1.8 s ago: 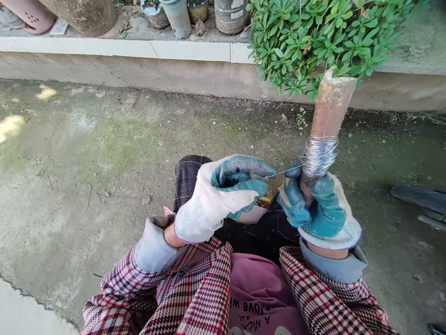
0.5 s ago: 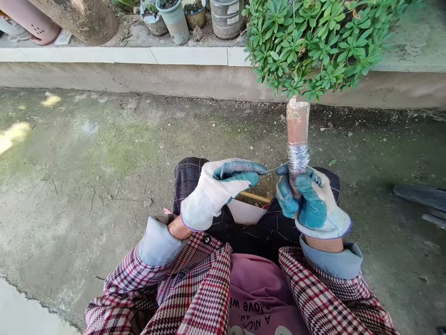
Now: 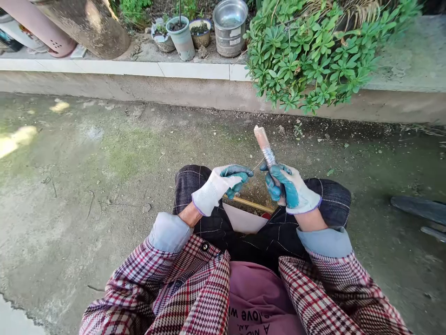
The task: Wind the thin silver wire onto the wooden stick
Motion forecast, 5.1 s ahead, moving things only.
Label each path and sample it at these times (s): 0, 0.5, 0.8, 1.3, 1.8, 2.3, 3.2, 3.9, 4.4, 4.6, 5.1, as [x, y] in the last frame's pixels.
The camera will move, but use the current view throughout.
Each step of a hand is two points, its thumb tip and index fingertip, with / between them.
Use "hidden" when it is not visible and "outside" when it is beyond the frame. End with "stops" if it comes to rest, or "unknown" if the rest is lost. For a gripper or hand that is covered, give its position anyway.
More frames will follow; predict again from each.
wooden stick with wire coil: [269, 158] [256, 198] [255, 199] [264, 152] [251, 193] [268, 154] [304, 149] [273, 171] [286, 165] [286, 162] [286, 158]
thin silver wire: [257, 166] [240, 189] [240, 191] [253, 171] [238, 186] [266, 161] [291, 152] [263, 161] [264, 158] [264, 159] [273, 161]
left hand: [246, 177]/[250, 175] [237, 181]/[237, 183] [235, 181]/[236, 183] [242, 184]/[247, 183] [234, 176]/[233, 178] [263, 168]/[264, 168] [280, 160]/[279, 158] [267, 157]/[264, 156] [251, 154]/[252, 149] [251, 158]/[253, 150] [271, 179]/[270, 155]
right hand: [269, 168]/[264, 169] [267, 204]/[264, 202] [265, 201]/[268, 202] [264, 162]/[265, 164] [260, 197]/[261, 196] [269, 162]/[272, 166] [297, 154]/[295, 159] [273, 177]/[278, 182] [283, 173]/[287, 177] [284, 171]/[288, 175] [284, 167]/[287, 172]

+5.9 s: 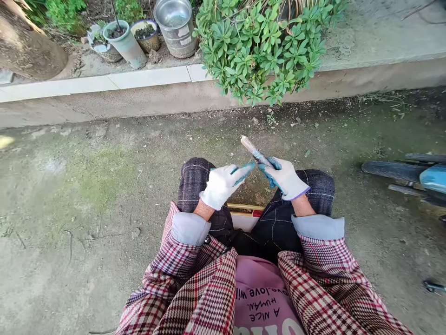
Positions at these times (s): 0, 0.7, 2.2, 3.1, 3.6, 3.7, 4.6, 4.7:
wooden stick with wire coil: [259, 156] [255, 159] [271, 151] stops
thin silver wire: [252, 162] [239, 162] [243, 158] [259, 163] [258, 161] [257, 159] [253, 157] [252, 156]
left hand: [243, 177]/[249, 167] [218, 156]/[222, 161] [223, 159]/[223, 153] [254, 184]/[258, 162] [250, 183]/[258, 177] [247, 181]/[253, 174] [244, 175]/[246, 169] [238, 171]/[239, 165]
right hand: [259, 166]/[263, 170] [257, 170]/[257, 167] [268, 164]/[268, 162] [266, 161]/[269, 165] [266, 161]/[267, 163] stops

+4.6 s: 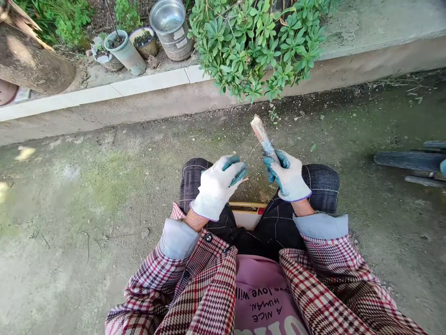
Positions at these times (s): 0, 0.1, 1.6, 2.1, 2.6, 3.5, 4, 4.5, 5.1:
wooden stick with wire coil: [267, 146] [267, 146] [272, 145] [271, 146] [269, 146] [260, 157] [256, 176] [259, 186] [265, 148]
thin silver wire: [251, 154] [249, 154] [252, 156] [251, 156] [246, 156] [255, 181] [243, 181] [247, 172] [254, 158]
left hand: [242, 173]/[244, 166] [236, 169]/[237, 163] [237, 163]/[237, 169] [237, 175]/[235, 170] [231, 174]/[231, 172] [245, 200]/[251, 199] [239, 184]/[241, 185] unknown
right hand: [264, 159]/[266, 158] [265, 159]/[266, 158] [268, 158]/[269, 158] [268, 158]/[267, 158] [267, 159]/[266, 158] [262, 165]/[262, 169] [261, 184]/[266, 184] [266, 192]/[264, 192] [265, 157]/[265, 159]

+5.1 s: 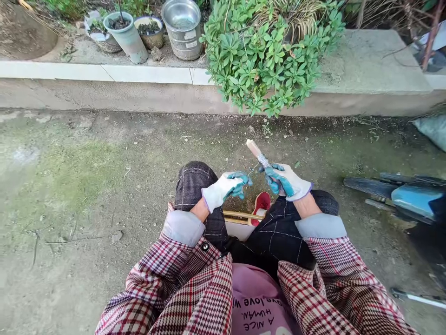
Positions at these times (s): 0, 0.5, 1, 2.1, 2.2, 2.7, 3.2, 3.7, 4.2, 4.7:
wooden stick with wire coil: [263, 162] [251, 197] [251, 179] [256, 175] [252, 198] [251, 177] [249, 200] [251, 179] [258, 167] [260, 168]
thin silver wire: [253, 170] [245, 191] [247, 185] [250, 182] [250, 183] [247, 185] [246, 194] [246, 180] [250, 174] [246, 174]
left hand: [249, 181]/[249, 185] [242, 188]/[239, 191] [245, 188]/[245, 189] [244, 186]/[246, 189] unknown
right hand: [264, 171]/[262, 172] [260, 201]/[265, 202] [255, 188]/[255, 189] [258, 189]/[255, 188] [259, 204]/[259, 203] [254, 185]/[258, 186] [259, 207]/[264, 205] [257, 188]/[259, 189] [256, 179]/[255, 175] [260, 180]/[257, 177]

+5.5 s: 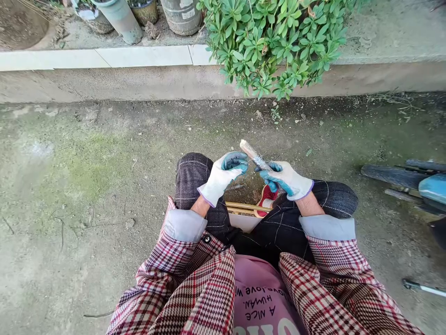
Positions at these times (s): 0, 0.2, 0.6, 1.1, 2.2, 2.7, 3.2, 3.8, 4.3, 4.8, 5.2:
wooden stick with wire coil: [259, 162] [257, 162] [261, 158] [269, 153] [270, 152] [269, 153] [268, 153] [263, 162] [271, 160] [271, 163] [280, 159]
thin silver wire: [249, 162] [250, 164] [247, 160] [247, 159] [254, 163] [253, 160] [251, 161] [249, 168] [256, 172] [255, 174] [262, 176]
left hand: [246, 168]/[244, 157] [244, 172]/[247, 164] [235, 156]/[235, 162] [224, 153]/[228, 160] [243, 172]/[244, 167] [240, 170]/[242, 161] [237, 166]/[240, 161] [246, 170]/[242, 174] [253, 176]/[252, 172] [247, 174]/[247, 173] [249, 178]/[254, 175]
right hand: [260, 175]/[258, 172] [258, 175]/[258, 172] [258, 168]/[259, 168] [265, 164]/[263, 162] [266, 165]/[264, 162] [266, 166]/[263, 163] [264, 166]/[263, 163] [260, 176]/[256, 170] [261, 170]/[263, 167] [264, 175]/[264, 172] [272, 171]/[269, 167]

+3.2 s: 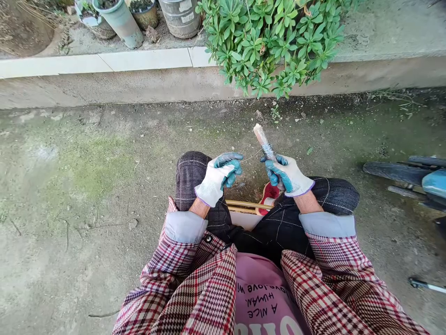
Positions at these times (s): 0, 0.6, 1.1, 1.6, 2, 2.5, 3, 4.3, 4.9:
wooden stick with wire coil: [268, 151] [263, 160] [271, 158] [271, 161] [280, 156] [288, 155] stops
thin silver wire: [251, 158] [249, 166] [256, 169] [255, 172] [262, 173] [267, 173] [267, 175] [263, 177] [265, 182]
left hand: [237, 164]/[240, 159] [246, 168]/[243, 172] [253, 173]/[252, 169] [247, 171]/[248, 171] [249, 175]/[255, 172] [255, 182]/[262, 162] [255, 176]/[264, 165] [252, 180]/[251, 168] [252, 185]/[257, 182]
right hand: [264, 164]/[263, 161] [260, 173]/[256, 168] [261, 167]/[263, 164] [264, 172]/[264, 169] [271, 168]/[269, 164] [281, 164]/[276, 161] [282, 166]/[275, 163] [286, 168]/[280, 164] [284, 169]/[279, 165]

